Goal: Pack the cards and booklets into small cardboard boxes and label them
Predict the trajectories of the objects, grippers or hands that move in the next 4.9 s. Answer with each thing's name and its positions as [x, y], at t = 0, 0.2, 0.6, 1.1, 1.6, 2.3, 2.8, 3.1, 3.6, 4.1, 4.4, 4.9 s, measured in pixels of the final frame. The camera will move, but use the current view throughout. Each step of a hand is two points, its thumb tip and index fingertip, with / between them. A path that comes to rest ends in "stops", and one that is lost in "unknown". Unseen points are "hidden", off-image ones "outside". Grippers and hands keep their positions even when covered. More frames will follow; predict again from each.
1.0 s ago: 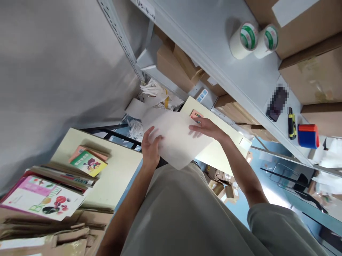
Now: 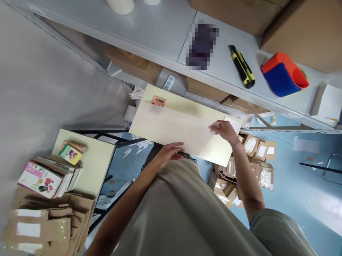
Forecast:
translucent white foam wrapping sheet: [176, 130] [178, 129] [177, 129] [169, 127] [164, 123] [168, 125] [172, 128] [172, 126] [172, 127] [171, 126] [169, 125] [165, 123]
small orange card pack: [158, 102] [158, 102] [158, 102] [158, 102] [158, 102] [159, 105] [165, 109] [190, 135] [191, 134] [190, 135] [190, 134] [191, 130]
left hand: [183, 146]/[183, 144] [176, 137]/[175, 135] [167, 137]/[166, 128] [165, 136]/[166, 130] [151, 119]/[153, 119] [157, 105]/[155, 105] [162, 108]/[160, 111] [189, 133]/[186, 134] [186, 132]/[185, 131] [186, 132]/[185, 131] [185, 132]/[184, 130] [186, 133]/[185, 133]
right hand: [207, 127]/[211, 130] [210, 130]/[211, 132] [209, 132]/[209, 134] [183, 129]/[182, 130] [158, 117]/[156, 124] [161, 117]/[156, 122] [175, 124]/[173, 128] [198, 136]/[193, 140] [202, 142]/[201, 143] [203, 148]/[201, 149] [193, 145]/[192, 146] [184, 140]/[184, 142]

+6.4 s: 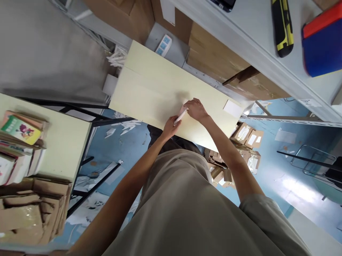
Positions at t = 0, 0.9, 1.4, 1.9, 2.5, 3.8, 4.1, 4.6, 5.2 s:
translucent white foam wrapping sheet: [152, 94] [147, 94] [143, 97] stops
small orange card pack: [181, 115] [172, 111] stops
yellow and black utility knife: [282, 25] [282, 25] [282, 25] [273, 15] [215, 82] [168, 98] [168, 97] [167, 99] [179, 110]
left hand: [180, 120]/[180, 119] [170, 124]/[172, 129] [185, 109]/[186, 111] [260, 40]/[264, 40] [159, 105]/[161, 105] [158, 99]/[168, 98] [158, 99]/[168, 98] [159, 99]/[168, 98] [161, 101]/[168, 97]
right hand: [187, 110]/[182, 109] [181, 99]/[179, 98] [206, 87]/[202, 84] [275, 20]/[274, 15] [214, 92]/[217, 78] [166, 103]/[171, 94] [167, 104]/[170, 94] [165, 108]/[167, 98] [156, 138]/[154, 134]

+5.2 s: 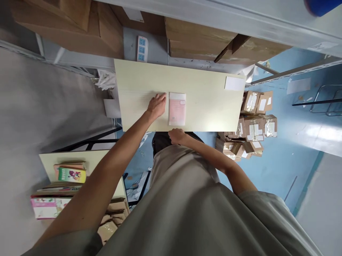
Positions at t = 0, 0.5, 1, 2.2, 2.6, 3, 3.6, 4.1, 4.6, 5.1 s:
small orange card pack: [177, 110] [177, 110] [177, 110] [186, 110] [199, 109] [215, 103] [210, 98] [210, 107] [215, 107] [209, 108]
yellow and black utility knife: [185, 107] [200, 113] outside outside stops
left hand: [164, 105]/[168, 97] [173, 109]/[171, 98] [241, 46]/[256, 17] [181, 118]/[181, 112] [191, 114]/[192, 112] [212, 106]/[205, 105] [209, 107]/[208, 109] [210, 110]/[203, 99] [212, 110]/[203, 105] [215, 116]/[210, 106]
right hand: [174, 140]/[171, 137] [203, 120]/[197, 111] [258, 19]/outside [190, 113]/[190, 114] [202, 109]/[202, 110] [229, 105]/[218, 102] [217, 106]/[209, 103] [227, 104]/[221, 113] [235, 104]/[220, 108] [222, 109]/[210, 115]

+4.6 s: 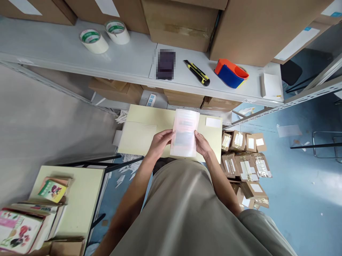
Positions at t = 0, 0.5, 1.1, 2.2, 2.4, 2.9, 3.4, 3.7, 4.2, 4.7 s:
small orange card pack: [184, 134] [182, 135] [165, 134] [138, 121] [135, 120] [138, 121] stops
left hand: [175, 133]/[175, 132] [184, 141]/[182, 134] [157, 138]/[160, 131] [133, 126]/[134, 120] [129, 129]/[131, 127] [116, 158]/[122, 157] [74, 216]/[95, 205] outside/[64, 254] outside outside
right hand: [194, 131]/[189, 135] [184, 134]/[181, 140] [176, 134]/[177, 132] [134, 123]/[140, 123] [133, 128]/[139, 127] [125, 154]/[129, 154] [111, 195]/[119, 192] [73, 247]/[85, 237] outside outside

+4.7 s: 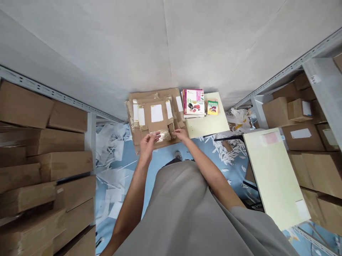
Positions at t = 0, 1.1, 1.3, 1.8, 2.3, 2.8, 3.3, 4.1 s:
small cardboard box with white labels: [157, 118] [225, 150] [247, 159] [292, 171] [301, 173] [295, 171] [302, 175] [299, 178]
left hand: [155, 131]/[155, 137] [220, 132]/[217, 129] [245, 146]/[239, 143] [298, 154]/[284, 154] [305, 159]/[290, 157] [294, 158]/[283, 157] [306, 166]/[294, 163] [288, 169]/[286, 162]
right hand: [171, 131]/[175, 131] [258, 161]/[252, 161] [276, 173]/[267, 172] [333, 192]/[317, 187] [339, 190]/[322, 186] [325, 185]/[313, 183] [316, 194]/[302, 187] [317, 196]/[304, 188]

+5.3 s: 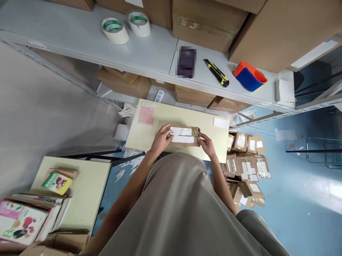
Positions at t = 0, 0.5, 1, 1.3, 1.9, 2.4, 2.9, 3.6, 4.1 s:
blue and orange tape dispenser: [250, 76] [250, 76] [250, 76] [244, 76] [210, 111] [186, 124] [174, 132] [174, 139] [172, 145]
left hand: [172, 135]/[174, 134] [173, 133]/[174, 131] [211, 105]/[213, 106] [233, 93]/[236, 95] [193, 126]/[193, 124] [181, 138]/[181, 137] [166, 131]/[163, 120] [153, 131]/[158, 129] [159, 135]/[162, 141]
right hand: [198, 137]/[197, 134] [198, 132]/[200, 131] [243, 93]/[250, 84] [246, 82]/[251, 76] [207, 119]/[211, 115] [182, 134]/[185, 129] [176, 141]/[183, 135] [174, 148]/[180, 140] [170, 147]/[183, 146]

